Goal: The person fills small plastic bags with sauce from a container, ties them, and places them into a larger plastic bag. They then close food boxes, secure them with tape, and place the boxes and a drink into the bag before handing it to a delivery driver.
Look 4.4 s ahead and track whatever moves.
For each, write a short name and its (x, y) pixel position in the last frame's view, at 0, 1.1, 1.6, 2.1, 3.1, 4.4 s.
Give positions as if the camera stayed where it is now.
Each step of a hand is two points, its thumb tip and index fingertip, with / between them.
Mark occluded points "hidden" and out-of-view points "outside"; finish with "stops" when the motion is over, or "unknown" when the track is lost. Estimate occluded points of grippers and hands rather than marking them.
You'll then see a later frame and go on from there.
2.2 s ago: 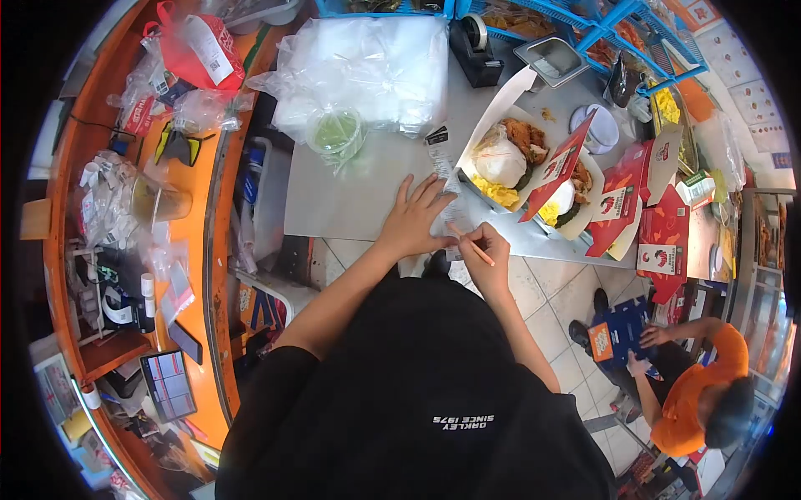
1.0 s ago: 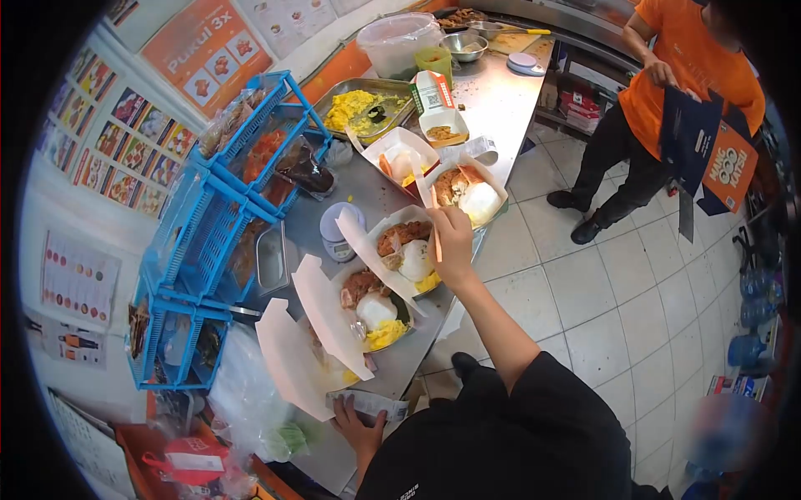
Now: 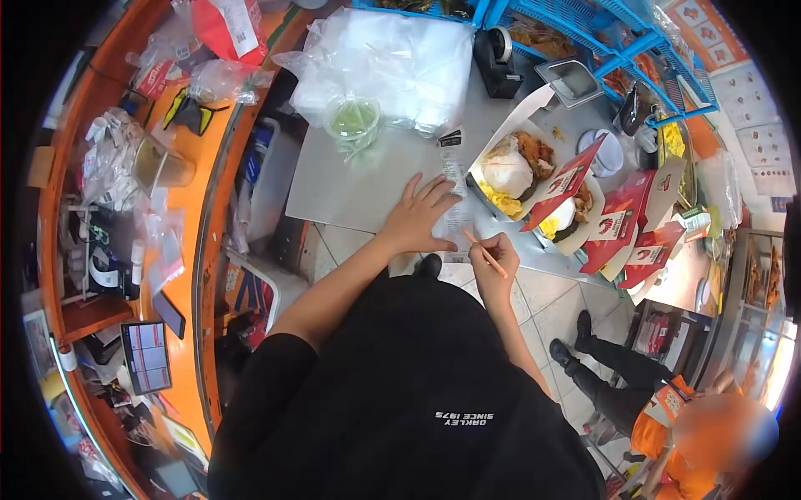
orange pencil: (487, 255) (480, 267) hidden hidden (586, 94) (579, 77)
long paper receipt: (456, 206) (456, 206) (456, 206) (456, 206) (456, 206) (413, 211)
right hand: (477, 240)/(482, 248) (468, 249)/(476, 255) (462, 236)/(466, 237) unknown

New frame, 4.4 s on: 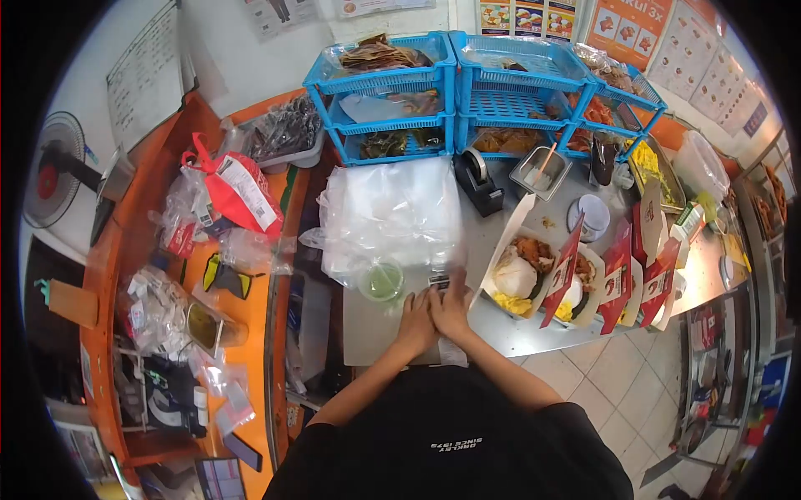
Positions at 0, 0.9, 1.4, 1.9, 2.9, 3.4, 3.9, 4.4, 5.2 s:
long paper receipt: (449, 335) (430, 313) stops
bagged cup of green drink: (380, 281) (380, 281) (380, 281) (382, 284) (263, 313) (241, 287) stops
red takeaway meal box: (518, 272) (518, 272) (518, 272) (518, 272) (518, 272) (518, 272) (518, 272) (516, 276) (447, 290)
left hand: (441, 318)/(440, 289) (418, 327)/(416, 323) (381, 326)/(379, 320) (406, 291)/(377, 251) (270, 303)/(242, 295) (262, 279)/(239, 282) (368, 279)/(366, 275) (480, 273)/(477, 268) (408, 250)/(407, 239)
right hand: (431, 290)/(458, 267) (483, 348)/(487, 352) (479, 335)/(484, 341) (480, 331)/(484, 341) (483, 331)/(484, 341) (480, 331)/(483, 341) (480, 333)/(484, 340) (512, 320)/(518, 314) (469, 246)/(478, 226)

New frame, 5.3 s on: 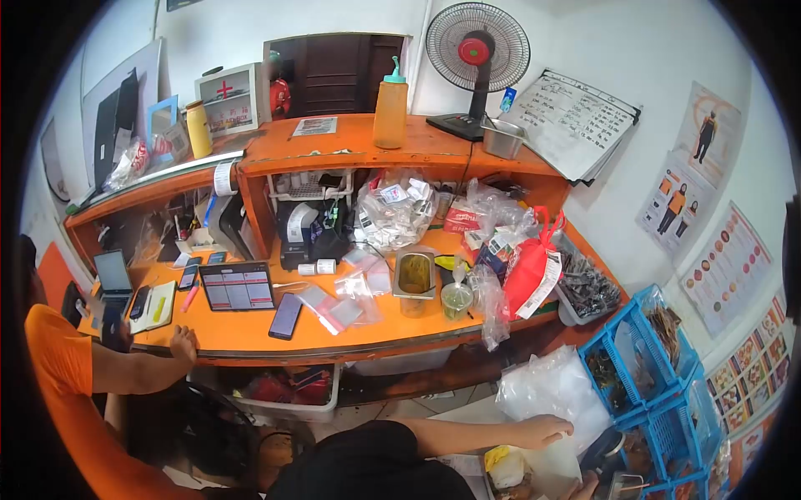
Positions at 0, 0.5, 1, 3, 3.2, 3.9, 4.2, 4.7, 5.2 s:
left hand: (557, 435)/(566, 431) (556, 434)/(557, 436) (505, 459)/(513, 432) (442, 356)/(439, 360) (437, 356)/(433, 359) (441, 356)/(438, 359) stops
right hand: (577, 478)/(586, 475) (575, 485)/(575, 484) outside (529, 484)/(528, 493) (523, 485)/(523, 496) (519, 477)/(529, 493) (514, 477)/(522, 489) stops

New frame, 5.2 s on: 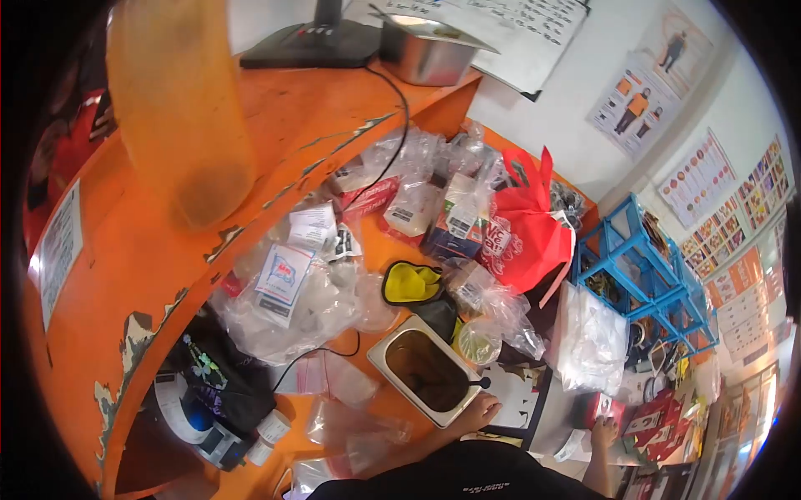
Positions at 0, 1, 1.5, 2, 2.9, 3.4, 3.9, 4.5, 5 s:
clear plastic bag with packed food and receipt: (491, 302) (491, 302) (491, 302) (491, 302) (491, 302) (491, 302) (489, 303) (461, 288) (461, 287)
left hand: (500, 404)/(495, 403) (499, 413)/(492, 405) (497, 415)/(492, 404) (495, 417)/(490, 406) (500, 408)/(493, 405) (542, 403)/(536, 401) (530, 303)/(518, 280) (493, 306)/(487, 283) (497, 304)/(490, 283)
right hand: (601, 415)/(609, 416) (529, 387)/(535, 391) (521, 392)/(526, 394) (523, 391)/(528, 393) (519, 390)/(526, 391) (575, 412)/(574, 411) (603, 429)/(600, 435) (569, 416)/(569, 418) (565, 411)/(565, 411)

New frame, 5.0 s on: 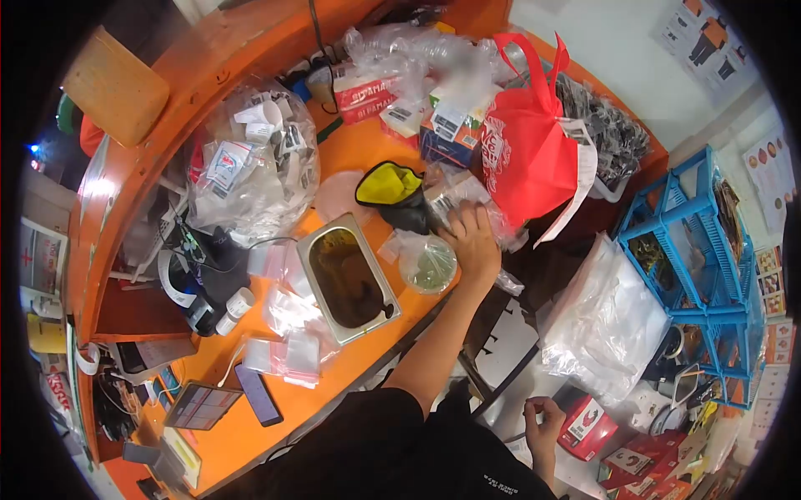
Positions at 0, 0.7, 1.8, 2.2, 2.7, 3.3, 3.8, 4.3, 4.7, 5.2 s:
clear plastic bag with packed food and receipt: (461, 204) (438, 403) (258, 330) (252, 319) (249, 312) (230, 334) (84, 170) (80, 159) (53, 194) (53, 194)
left hand: (489, 232)/(479, 201) (306, 495)/outside (188, 355)/(177, 314) (170, 337)/(169, 296) (170, 346)/(165, 290) (208, 406)/(132, 320) (68, 199)/(52, 228) (72, 164)/(53, 217) (72, 382)/(48, 341) (495, 438)/(512, 423)
right hand: (527, 401)/(528, 402) (394, 474)/(399, 410) (198, 356)/(186, 297) (192, 328)/(188, 280) (203, 324)/(188, 269) (166, 330)/(160, 280) (165, 339)/(158, 328) (305, 306)/(301, 304) (330, 397)/(325, 386) (604, 449)/(598, 447)

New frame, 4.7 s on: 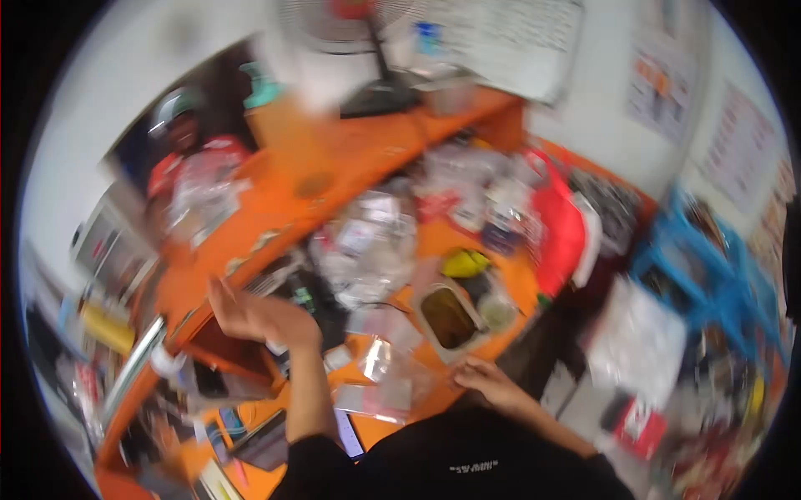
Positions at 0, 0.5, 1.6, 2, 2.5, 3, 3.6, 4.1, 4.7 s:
red takeaway meal box: hidden (690, 458) (690, 458) (690, 458) (690, 458) (690, 458) (690, 458) (686, 456) (688, 431)
left hand: (249, 316)/(209, 286) (569, 398)/(578, 380) (632, 446)/(635, 442) (634, 446)/(636, 442) (631, 445)/(642, 439) (629, 445)/(637, 443) (635, 449)/(635, 445) (685, 455)/(686, 441) (682, 421)/(680, 414)
right hand: (455, 374)/(447, 373) (654, 412)/(650, 414) (694, 372)/(690, 376) (684, 381)/(680, 383) (639, 451)/(631, 452) (634, 446)/(626, 448) (643, 471)/(633, 479) (706, 443)/(708, 436) (698, 447)/(700, 440)

